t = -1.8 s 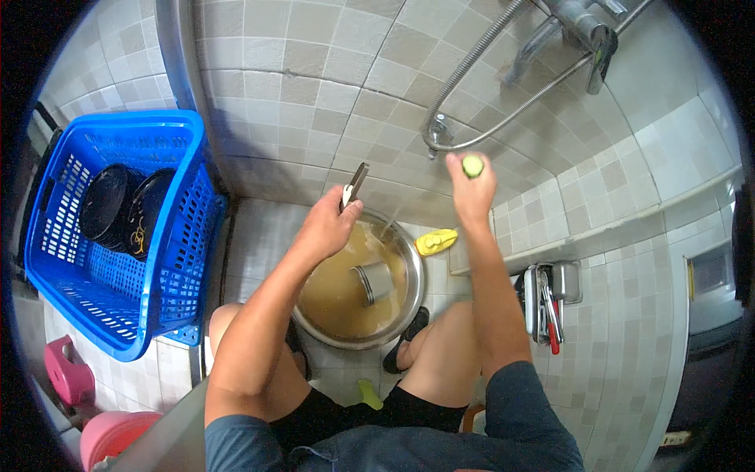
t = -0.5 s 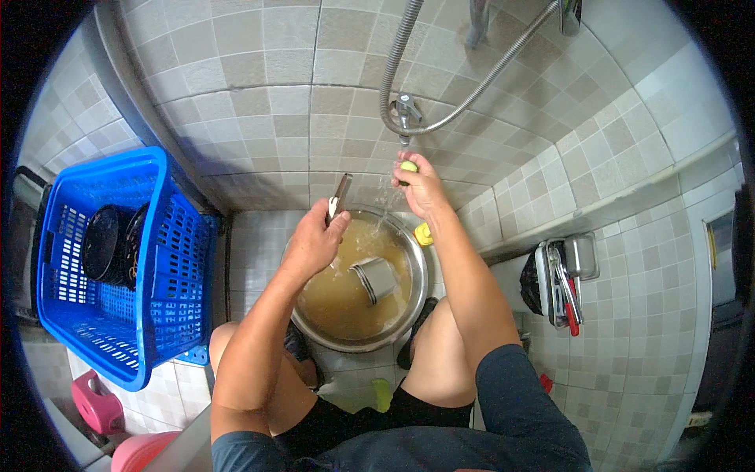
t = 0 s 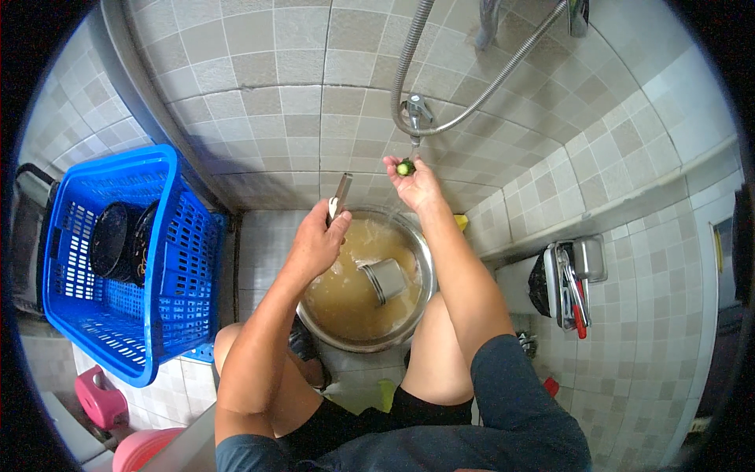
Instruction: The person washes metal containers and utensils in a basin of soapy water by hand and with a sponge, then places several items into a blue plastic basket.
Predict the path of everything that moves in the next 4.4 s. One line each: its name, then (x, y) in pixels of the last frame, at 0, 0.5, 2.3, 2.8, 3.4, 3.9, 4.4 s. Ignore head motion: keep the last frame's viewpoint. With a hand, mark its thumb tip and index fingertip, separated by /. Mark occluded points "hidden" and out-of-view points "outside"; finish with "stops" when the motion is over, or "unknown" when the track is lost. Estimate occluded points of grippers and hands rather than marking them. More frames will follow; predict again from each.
cut cucumber piece: (405, 169) (435, 158) (409, 240) (390, 240) (413, 274) (409, 315) (413, 346)
white-handled paring knife: (336, 202) (337, 198) (311, 185) (314, 195) (310, 198) (304, 206) (308, 209)
slim metal peeler: (343, 189) (345, 184) (316, 170) hidden hidden hidden hidden
left hand: (345, 217)/(340, 220) (346, 212)/(340, 217) (333, 193)/(331, 196) (327, 199)/(324, 197) (319, 213)/(315, 207) (315, 212)/(310, 212) (323, 214)/(316, 214)
right hand: (412, 154)/(401, 156) (423, 145)/(439, 128) (391, 249)/(377, 226) (392, 283)/(388, 249) (431, 330)/(433, 287) (426, 361)/(423, 329) (437, 388)/(439, 358)

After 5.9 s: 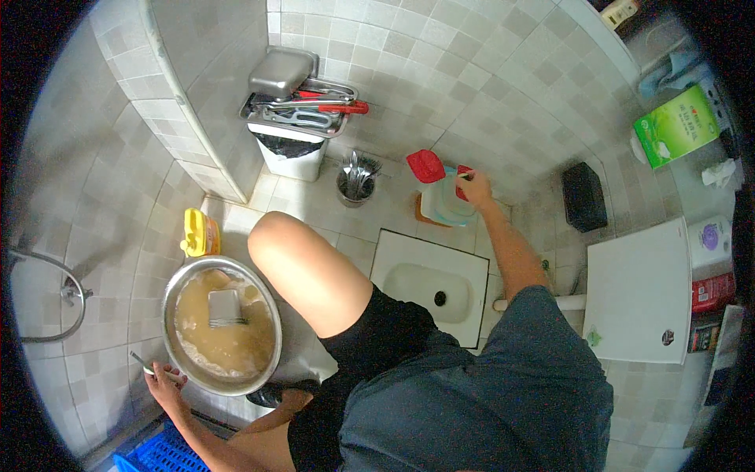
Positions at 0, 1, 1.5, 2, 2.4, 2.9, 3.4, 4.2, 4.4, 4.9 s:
white-handled paring knife: (149, 369) (160, 377) (161, 373) (170, 376) (177, 378) (204, 351) (217, 352) (235, 353) (224, 351) (225, 344)
slim metal peeler: hidden hidden hidden hidden hidden (197, 347) (207, 352) (223, 360) (227, 362) (224, 355)
left hand: (155, 361)/(159, 362) (166, 370)/(168, 370) (166, 369)/(168, 369) (172, 370)/(175, 368) (183, 367)/(188, 366) (207, 349)/(214, 340) (251, 339)/(253, 338) (238, 365)/(237, 361) (220, 361)/(227, 353) (223, 352)/(221, 344)
right hand: (457, 179)/(464, 176) (462, 188)/(472, 184) (474, 186)/(477, 178) (435, 136)/(439, 125) (207, 264)/(199, 255) (216, 357)/(221, 355) (260, 347)/(256, 340) (234, 354)/(240, 358) (222, 351)/(231, 356) (229, 351)/(234, 351)

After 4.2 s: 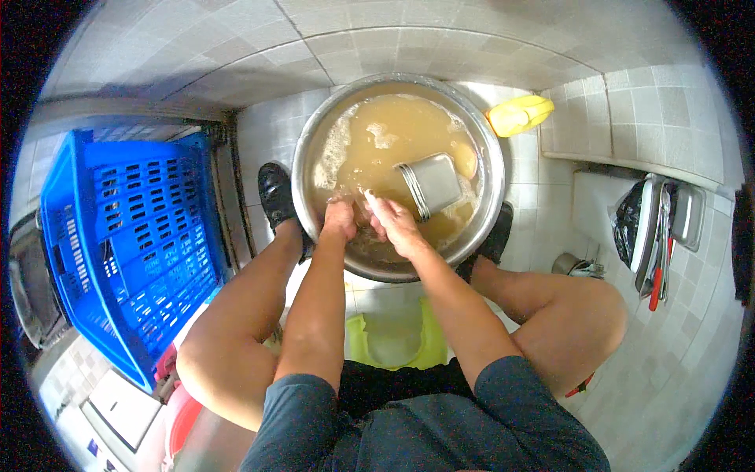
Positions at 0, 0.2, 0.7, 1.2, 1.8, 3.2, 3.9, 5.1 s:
white-handled paring knife: (372, 199) (377, 197) (401, 212) (445, 227) (468, 211) (425, 207) (391, 200) (343, 202)
slim metal peeler: (353, 187) (351, 190) (374, 203) (377, 203) (432, 215) (392, 188) (386, 180) (351, 238)
left hand: (347, 197)/(350, 191) (349, 181)/(364, 185) (381, 203)/(389, 194) (349, 194)/(352, 183) (433, 222)/(433, 220) (403, 205)/(415, 210) (402, 203)/(405, 207) (347, 206)/(354, 211)
right hand: (371, 201)/(365, 206) (378, 196)/(372, 206) (394, 222)/(394, 226) (423, 238)/(425, 238) (444, 207)/(449, 211) (432, 208)/(424, 193) (403, 233)/(404, 232) (412, 209)/(410, 209)

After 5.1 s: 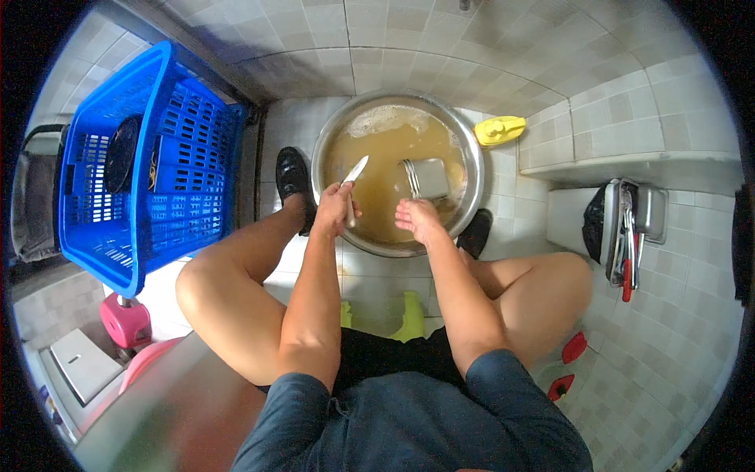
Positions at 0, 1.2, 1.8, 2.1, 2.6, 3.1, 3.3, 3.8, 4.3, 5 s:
white-handled paring knife: (349, 181) (373, 189) (384, 199) (375, 197) (352, 201) (392, 199) (377, 202) (381, 198) (353, 188) (379, 202)
slim metal peeler: (350, 212) (357, 182) (384, 182) (368, 186) (347, 190) (390, 191) (386, 192) (374, 195) (346, 180) (379, 189)
left hand: (353, 183)/(356, 190) (365, 191)/(371, 190) (383, 200)/(387, 208) (375, 198)/(379, 207) (357, 202)/(361, 209) (382, 202)/(383, 210) (368, 198)/(376, 209) (372, 198)/(377, 204) (354, 190)/(361, 195) (373, 208)/(378, 206)
right hand: (403, 200)/(401, 202) (373, 186)/(368, 190) (400, 170)/(397, 176) (372, 190)/(369, 195) (387, 199)/(378, 200) (400, 179)/(397, 182) (395, 171)/(391, 174) (382, 180)/(383, 186) (399, 182)/(396, 188) (384, 190)/(381, 194)

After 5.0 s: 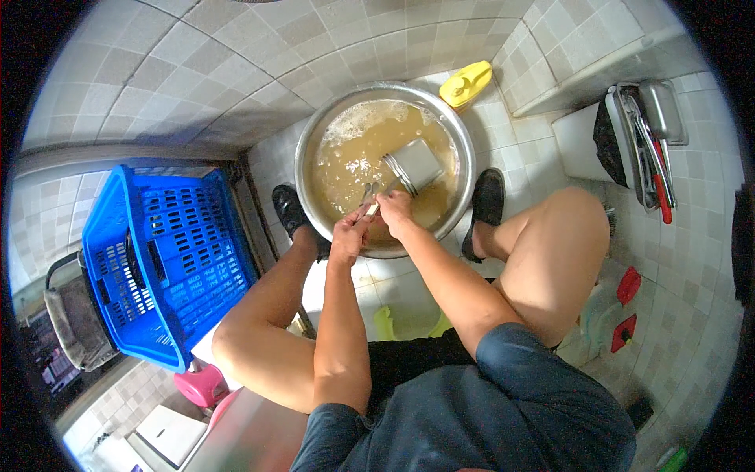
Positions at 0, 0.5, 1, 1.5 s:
white-handled paring knife: (374, 208) (356, 196) (380, 166) (366, 190)
slim metal peeler: (367, 196) (343, 193) (369, 172) (333, 185)
left hand: (368, 216)/(373, 212) (349, 212)/(353, 203) (371, 191)/(377, 183) (338, 179)/(346, 183)
right hand: (375, 193)/(374, 198) (399, 160)/(391, 170) (373, 177)/(374, 181) (374, 193)/(377, 201)

